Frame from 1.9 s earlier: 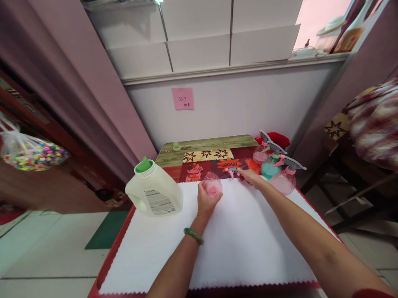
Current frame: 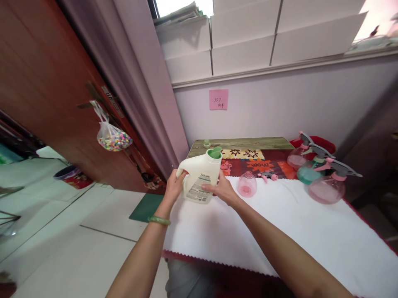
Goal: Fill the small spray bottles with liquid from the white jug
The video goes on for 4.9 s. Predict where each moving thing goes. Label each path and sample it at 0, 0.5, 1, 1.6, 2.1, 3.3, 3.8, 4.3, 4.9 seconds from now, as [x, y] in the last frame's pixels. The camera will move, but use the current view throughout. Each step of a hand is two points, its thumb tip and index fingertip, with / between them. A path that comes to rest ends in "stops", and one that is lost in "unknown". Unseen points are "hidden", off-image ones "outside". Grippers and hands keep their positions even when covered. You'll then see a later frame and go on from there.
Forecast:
white jug with green spout: [200, 176] [204, 185] [193, 187] [196, 180] [197, 177] [197, 171] [197, 170] [197, 169] [198, 167]
left hand: [186, 173]/[184, 174] [176, 184]/[173, 180] [184, 200]/[180, 191] [190, 191]/[181, 181] [193, 187]/[183, 176] [195, 182]/[184, 169] [194, 181]/[183, 167] [194, 179]/[183, 165] [200, 175]/[187, 162]
right hand: [203, 187]/[210, 170] [211, 196]/[213, 186] [216, 192]/[215, 185] [232, 181]/[227, 177] [233, 181]/[230, 177] [235, 178]/[229, 177] stops

